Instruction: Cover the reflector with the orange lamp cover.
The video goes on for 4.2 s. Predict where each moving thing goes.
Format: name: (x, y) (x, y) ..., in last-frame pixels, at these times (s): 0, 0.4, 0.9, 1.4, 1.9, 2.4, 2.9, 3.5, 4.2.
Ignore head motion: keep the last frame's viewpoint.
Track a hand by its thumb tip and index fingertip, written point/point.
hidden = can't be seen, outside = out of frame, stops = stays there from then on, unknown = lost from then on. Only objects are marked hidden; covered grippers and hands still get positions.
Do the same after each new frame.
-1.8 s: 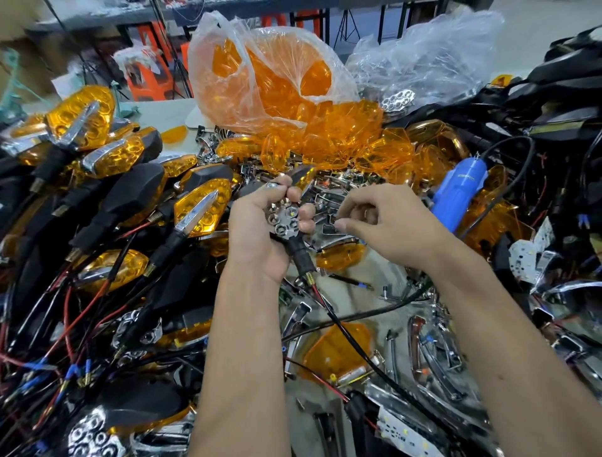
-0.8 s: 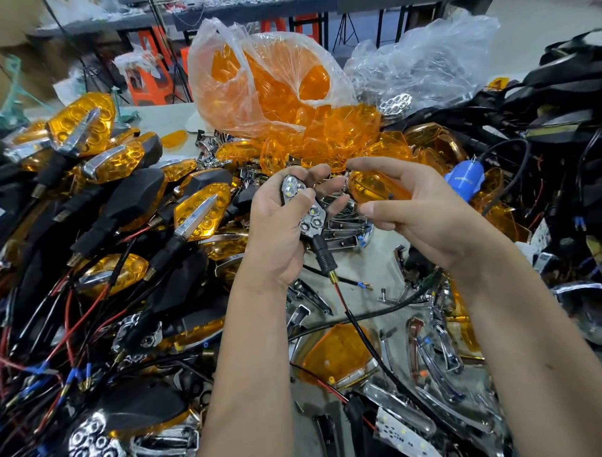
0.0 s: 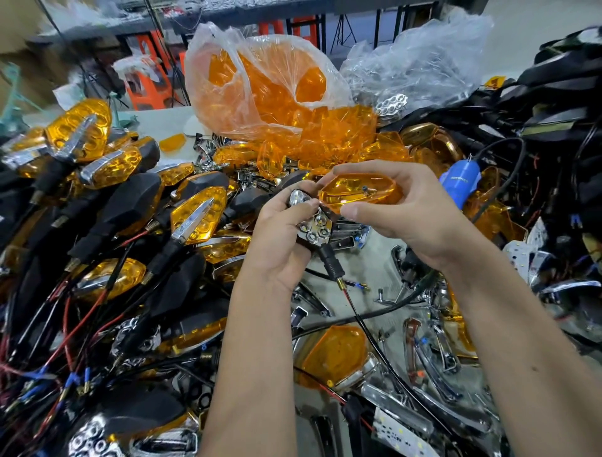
black turn signal housing with wire: (318, 234) (315, 237) (320, 240) (319, 241) (321, 251) (325, 251) (328, 251) (325, 220) (332, 214)
chrome LED reflector: (313, 222) (311, 226) (316, 229) (316, 232) (313, 242) hidden hidden (299, 183) hidden
orange lamp cover with chrome strip: (360, 191) (360, 188) (346, 207) (352, 199) (329, 218) (320, 225) (321, 229) (322, 203) (324, 204)
left hand: (318, 207)/(320, 190) (317, 209)/(316, 192) (321, 212)/(327, 196) (324, 214)/(320, 197) (324, 217)/(337, 206) (320, 215)/(339, 213) (319, 213)/(338, 210) (320, 190)/(318, 180) (317, 186)/(322, 177)
right hand: (344, 212)/(339, 176) (355, 173)/(356, 185) (328, 192)/(327, 192) (352, 174)/(331, 162) (329, 194)/(315, 180) (314, 205)/(305, 185) (307, 214)/(296, 193) (307, 231)/(307, 198) (322, 212)/(328, 203)

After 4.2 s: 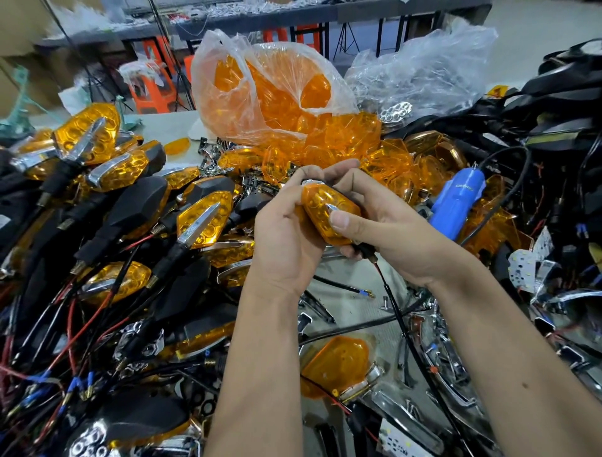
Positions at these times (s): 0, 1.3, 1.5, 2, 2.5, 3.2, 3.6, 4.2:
black turn signal housing with wire: (337, 221) (348, 194) (350, 196) (324, 249) (305, 236) (309, 230) (316, 225) (325, 220)
orange lamp cover with chrome strip: (329, 211) (345, 205) (340, 211) (322, 230) (308, 221) (308, 213) hidden hidden
left hand: (323, 192)/(327, 184) (321, 194)/(330, 174) (315, 184)/(323, 177) (246, 177)/(293, 213) (233, 189)/(275, 219) (258, 176)/(276, 210) (250, 165)/(290, 206) (271, 167)/(306, 205)
right hand: (327, 219)/(333, 210) (337, 217)/(349, 197) (336, 204)/(346, 202) (324, 213)/(317, 251) (312, 257)/(307, 224) (320, 233)/(315, 219) (322, 216)/(318, 214) (320, 243)/(338, 219)

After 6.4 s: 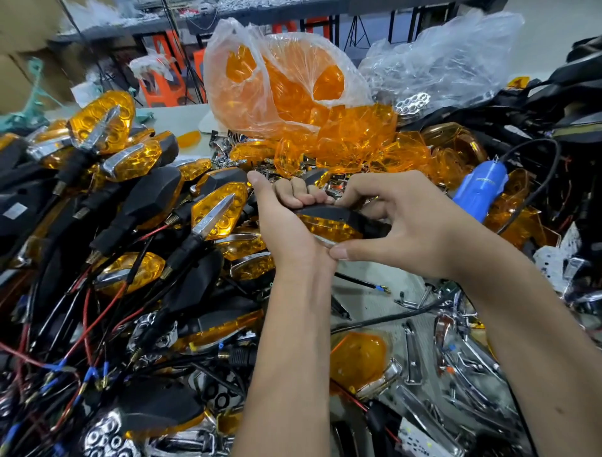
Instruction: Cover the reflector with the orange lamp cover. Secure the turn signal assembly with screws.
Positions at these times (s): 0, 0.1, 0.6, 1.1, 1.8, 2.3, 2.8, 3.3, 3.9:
black turn signal housing with wire: (339, 215) (336, 214) (337, 198) (297, 203) (303, 203) (326, 210) (342, 212) (340, 213) (352, 216)
orange lamp cover with chrome strip: (329, 229) (329, 228) (303, 188) (255, 189) (261, 188) hidden hidden hidden hidden
small screw: hidden hidden hidden hidden hidden hidden (352, 191) (350, 198) (362, 206)
left hand: (256, 169)/(296, 204) (253, 166)/(291, 206) (343, 168)/(340, 178) (289, 161)/(297, 183) (299, 165)/(297, 184) (307, 161)/(340, 192) (325, 160)/(365, 206) (323, 165)/(362, 202) (340, 164)/(379, 209)
right hand: (330, 254)/(344, 220) (329, 253)/(342, 218) (344, 236)/(348, 202) (391, 323)/(411, 321) (428, 413)/(440, 410) (406, 235)/(425, 236) (364, 193)/(359, 191) (358, 198)/(354, 199) (361, 208)/(374, 209)

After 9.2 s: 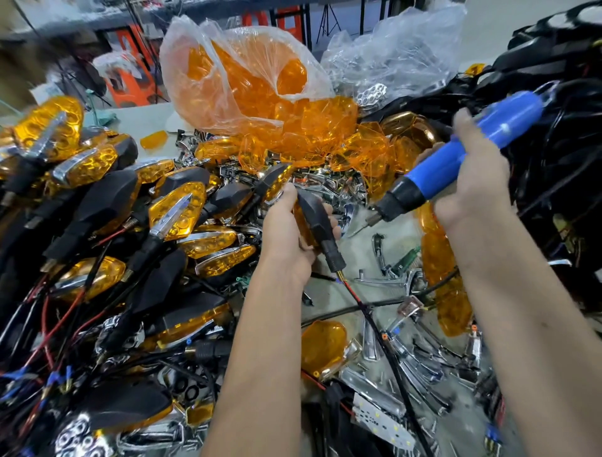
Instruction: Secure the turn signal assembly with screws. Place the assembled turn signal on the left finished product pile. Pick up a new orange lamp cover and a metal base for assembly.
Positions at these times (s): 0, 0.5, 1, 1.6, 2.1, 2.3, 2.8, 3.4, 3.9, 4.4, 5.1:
black turn signal housing with wire: (315, 219) (309, 200) (297, 186) (131, 145) (138, 181) stops
orange lamp cover with chrome strip: (303, 224) (302, 211) (283, 170) (141, 136) (147, 177) stops
blue electric screwdriver: (456, 158) (403, 178) (422, 177) stops
orange lamp cover: hidden hidden hidden hidden hidden hidden (360, 162) (344, 196) (299, 203) (309, 194) (311, 213)
chrome trim strip: hidden hidden hidden hidden hidden hidden hidden hidden (341, 229) (343, 187) (313, 199)
left hand: (292, 183)/(324, 203) (287, 172)/(306, 186) (250, 157)/(305, 160) (51, 183)/(49, 198) (15, 149)/(16, 148) (210, 158)/(214, 167) (312, 197)/(319, 197) (335, 176)/(338, 189) (293, 168)/(295, 198) (286, 196)/(299, 194) (290, 185)/(306, 209)
right hand: (452, 114)/(456, 135) (384, 158)/(404, 163) (289, 175)/(297, 176) (129, 108)/(156, 118) (182, 142)/(186, 141) (308, 177)/(307, 161) (365, 182)/(360, 148) (344, 222)/(333, 177) (339, 234)/(345, 211) (351, 192)/(341, 184) (336, 201)/(322, 188)

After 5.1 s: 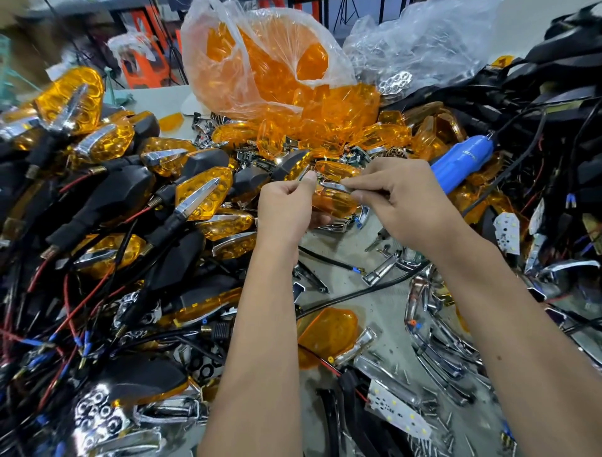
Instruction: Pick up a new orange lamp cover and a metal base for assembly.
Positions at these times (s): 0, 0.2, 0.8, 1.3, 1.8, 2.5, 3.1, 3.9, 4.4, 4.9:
orange lamp cover: (331, 201) (335, 204) (332, 208) (331, 187) (333, 175) (346, 175) (334, 185) (362, 243) stops
chrome trim strip: (333, 187) (338, 186) (338, 191) (339, 187) (345, 182) (357, 185) hidden hidden hidden hidden
left hand: (310, 172)/(325, 196) (330, 165)/(331, 199) (328, 180)/(327, 203) (323, 171)/(330, 172) (342, 175)/(336, 173) (338, 176)/(339, 161) (330, 192)/(333, 170) (373, 194)/(387, 180) outside (584, 240)/outside
right hand: (357, 190)/(343, 176) (356, 187)/(340, 177) (353, 189)/(339, 180) (349, 184)/(347, 179) (347, 183)/(352, 186) (356, 200)/(360, 178) (362, 167)/(366, 173) (436, 182)/(435, 184) outside outside

